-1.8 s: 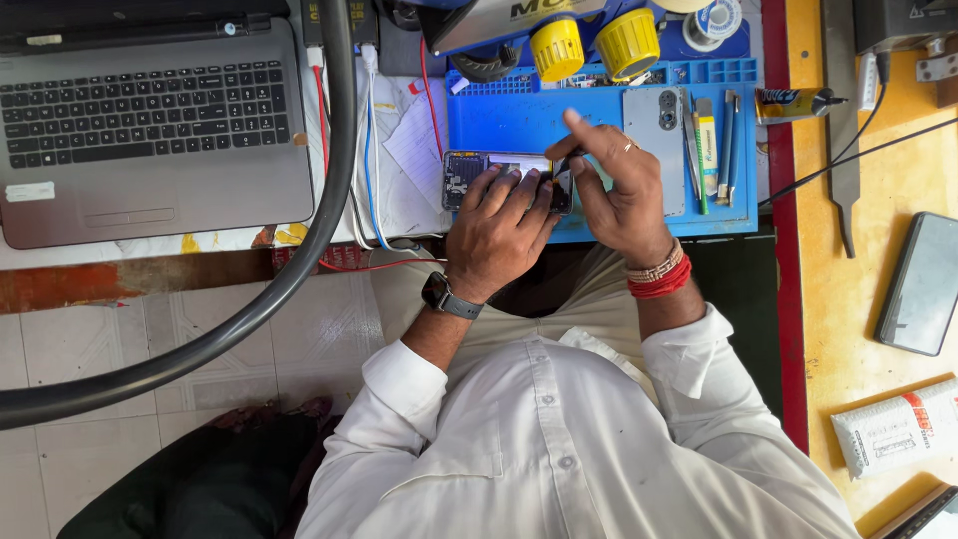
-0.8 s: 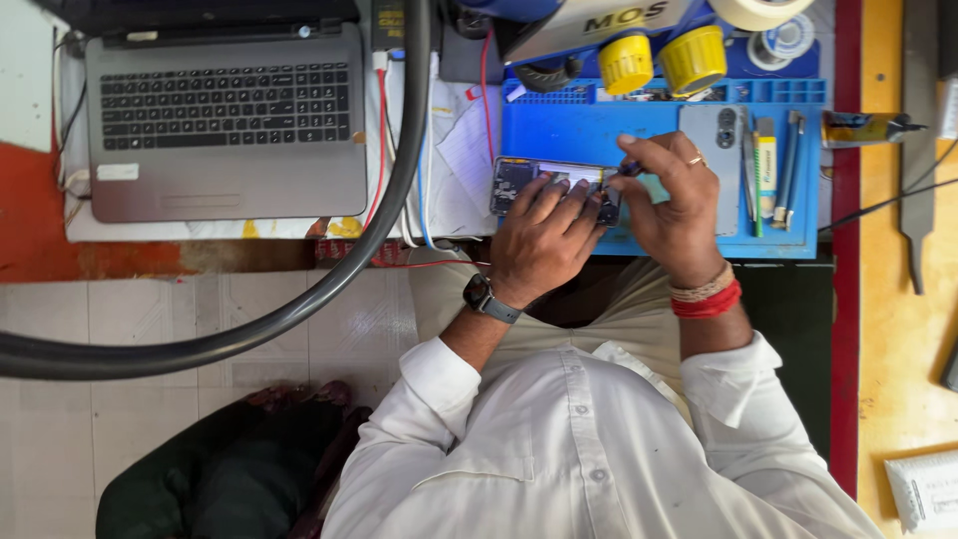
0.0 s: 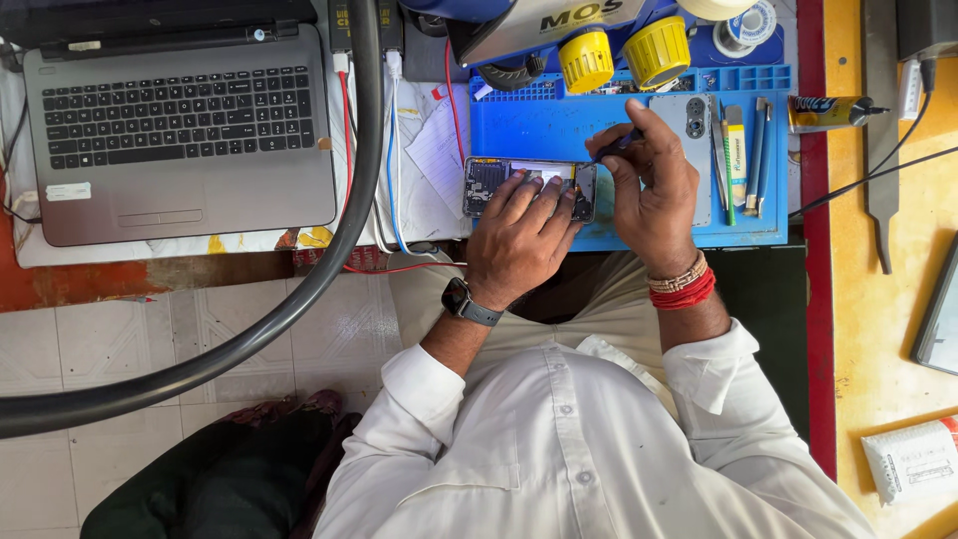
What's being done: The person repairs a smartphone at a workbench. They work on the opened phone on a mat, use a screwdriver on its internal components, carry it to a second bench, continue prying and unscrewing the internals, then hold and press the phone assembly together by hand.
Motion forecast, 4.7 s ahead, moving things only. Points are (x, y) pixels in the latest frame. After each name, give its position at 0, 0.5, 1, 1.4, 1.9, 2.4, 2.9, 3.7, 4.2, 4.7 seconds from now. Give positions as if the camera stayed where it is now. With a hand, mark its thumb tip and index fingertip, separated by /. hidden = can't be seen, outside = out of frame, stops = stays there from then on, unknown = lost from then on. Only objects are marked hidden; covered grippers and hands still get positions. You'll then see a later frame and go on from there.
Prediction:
dark precision screwdriver: (617, 145) (607, 154) (604, 144) (600, 133) (602, 131) (605, 136) (600, 143) (658, 140) (705, 134) (638, 147)
left hand: (579, 225)/(569, 193) (580, 224)/(569, 194) (580, 225)/(570, 190) (581, 224)/(571, 189) (581, 223)/(571, 190) (579, 224)/(570, 189) (579, 223)/(570, 189) (583, 192)/(578, 189) (627, 147)/(628, 149) (562, 194)/(563, 184)
right hand: (609, 157)/(629, 105) (590, 163)/(609, 119) (596, 141)/(600, 104) (592, 145)/(595, 102) (591, 145)/(594, 101) (598, 149)/(596, 99) (592, 152)/(596, 102) (653, 145)/(691, 97) (687, 137)/(748, 96) (625, 154)/(665, 104)

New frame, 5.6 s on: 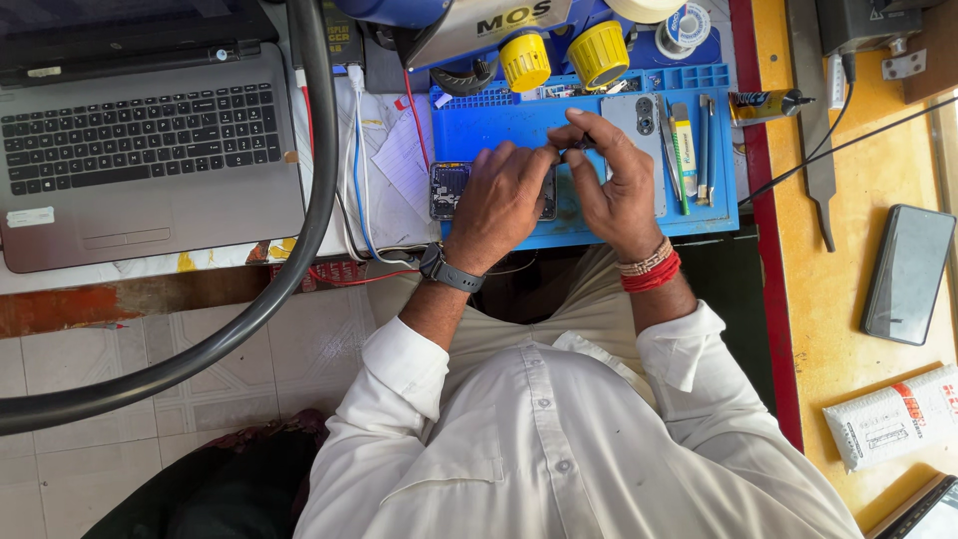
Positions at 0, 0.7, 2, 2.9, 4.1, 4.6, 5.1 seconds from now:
dark precision screwdriver: (572, 150) (568, 153) (569, 144) (571, 159) (567, 148) (597, 133) (620, 160)
left hand: (538, 191)/(549, 157) (566, 135)/(565, 94) (548, 172)/(543, 171) (605, 137)/(601, 126) (543, 238)/(546, 222) (547, 218)/(539, 205) (549, 169)/(542, 169)
right hand: (560, 157)/(572, 114) (567, 165)/(568, 121) (565, 148)/(558, 108) (564, 164)/(576, 125) (557, 153)/(562, 105) (592, 137)/(617, 87) (612, 166)/(649, 125)

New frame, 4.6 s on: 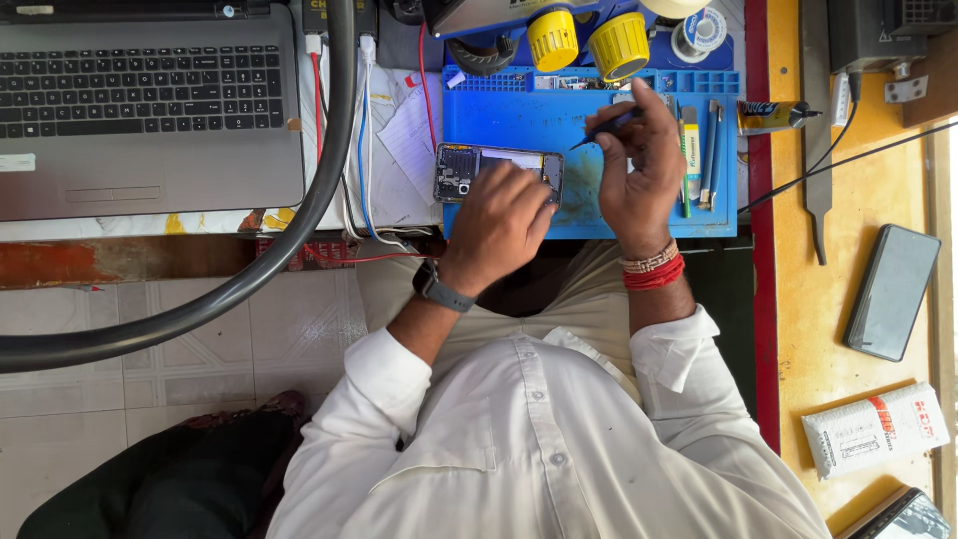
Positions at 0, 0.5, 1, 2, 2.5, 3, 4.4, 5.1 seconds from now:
dark precision screwdriver: (609, 127) (630, 156) (662, 176) (592, 197) (576, 202) (570, 203) (582, 196) (598, 187)
left hand: (551, 210)/(544, 196) (555, 162)/(549, 161) (580, 135)/(579, 136) (544, 244)/(548, 215) stops
right hand: (603, 132)/(635, 82) (621, 163)/(664, 123) (649, 179)/(701, 146) (581, 199)/(611, 158) (566, 204)/(578, 178) (581, 201)/(577, 175) (573, 206)/(583, 173) (596, 191)/(626, 158)

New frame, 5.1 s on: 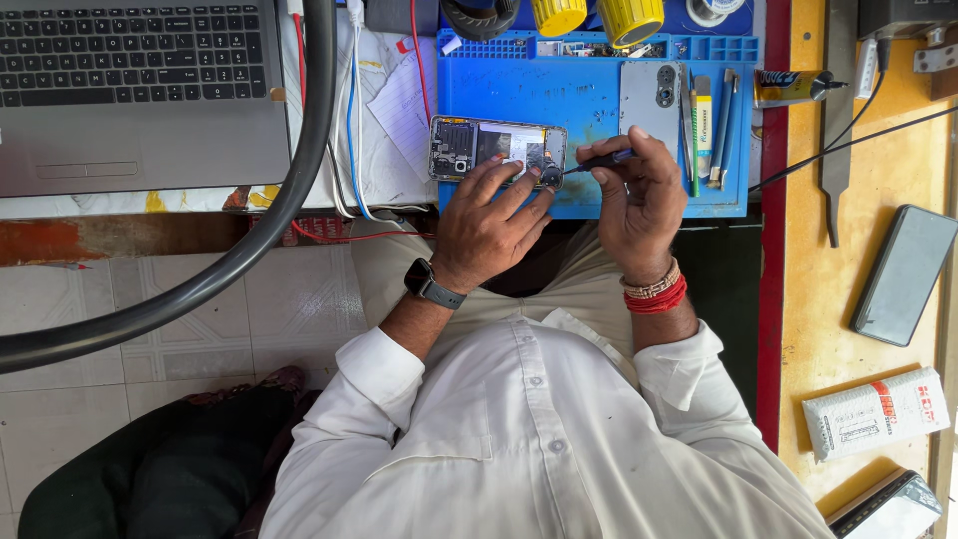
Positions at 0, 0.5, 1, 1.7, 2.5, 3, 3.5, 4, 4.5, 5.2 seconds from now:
opened smartphone: (497, 151) (489, 150) (489, 150) (502, 153) (504, 168) (506, 161) (472, 146) (436, 142) (491, 143) (481, 132)
dark precision screwdriver: (602, 162) (674, 105) (691, 94) (597, 165) (558, 192) (553, 193) (595, 199) (598, 172) (606, 166) (576, 205)
left hand: (547, 219)/(549, 192) (579, 148)/(573, 139) (603, 105)/(603, 104) (431, 155)/(416, 138) (449, 171)/(430, 143) (448, 166)/(417, 131) (413, 151)/(408, 130) (371, 154)/(364, 131) (425, 136)/(423, 117) (465, 136)/(463, 84)
right hand: (599, 166)/(633, 130) (652, 106)/(725, 62) (665, 96)/(744, 51) (587, 157)/(596, 122) (537, 201)/(558, 114) (531, 211)/(551, 128) (574, 182)/(576, 136) (576, 170)/(591, 111) (561, 167)/(574, 116) (537, 190)/(557, 149)

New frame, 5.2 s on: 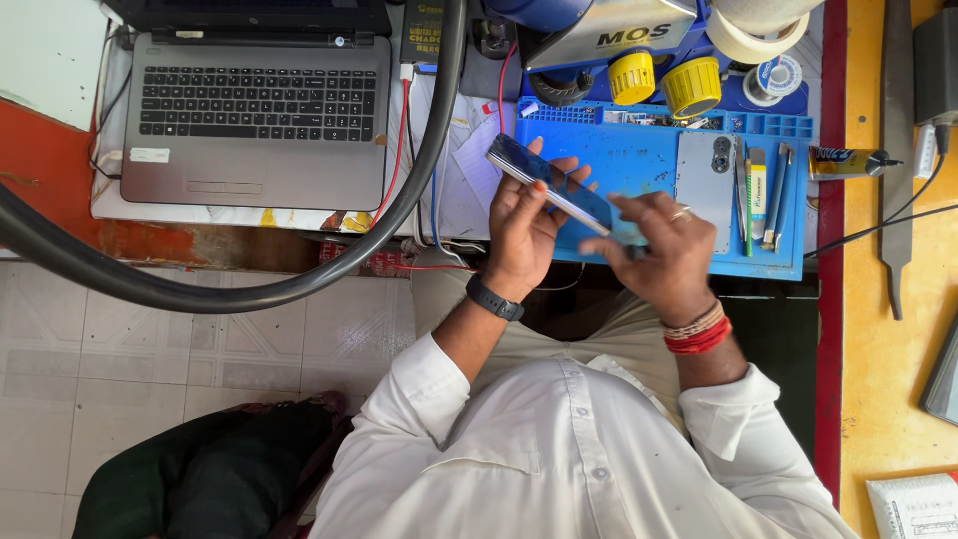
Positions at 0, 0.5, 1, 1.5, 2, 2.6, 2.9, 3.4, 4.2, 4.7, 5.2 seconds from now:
opened smartphone: (549, 184) (535, 199) (578, 213) (571, 201) (555, 203) (553, 200) (551, 202) (550, 201) (549, 193) (553, 190) (563, 185)
dark precision screwdriver: (635, 252) (620, 157) (633, 170) stops
left hand: (537, 184)/(539, 142) (499, 176)/(570, 170) (588, 210)/(593, 206) (459, 170)/(529, 149) (511, 229)/(549, 133) (510, 230)/(545, 128) (511, 234)/(545, 131) (512, 235)/(544, 131) (556, 174)/(531, 170) (585, 181)/(543, 158) (593, 180)/(553, 152)
right hand: (597, 236)/(619, 201) (622, 166)/(624, 150) (615, 200)/(628, 157) (620, 214)/(626, 212) (615, 221)/(653, 227) (608, 227)/(651, 242) (607, 229)/(653, 246) (606, 230)/(652, 248) (614, 232)/(606, 218) (612, 228)/(611, 219) (611, 215)/(611, 207)

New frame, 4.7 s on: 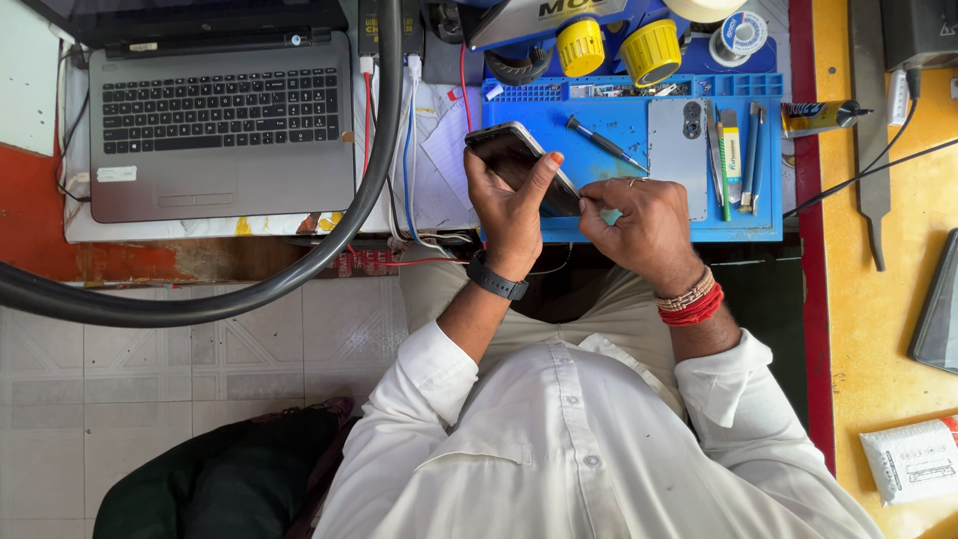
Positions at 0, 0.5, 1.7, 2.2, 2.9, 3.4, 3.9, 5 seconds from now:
opened smartphone: (524, 169) (533, 164) (543, 159) (559, 149) (575, 151) (592, 155) (600, 172) (605, 178)
left hand: (554, 158)/(511, 138) (562, 155)/(520, 131) (570, 157)/(536, 131) (592, 164)/(553, 125) (600, 174)/(568, 107) (600, 181)/(585, 115) (600, 190)/(601, 126) (595, 194)/(605, 138)
right hand: (587, 203)/(585, 194) (584, 190)/(584, 182) (586, 185)/(586, 178) (603, 175)/(601, 169) (623, 160)/(615, 143) (634, 181)/(627, 165) (631, 188)/(631, 183) (629, 187)/(633, 182)

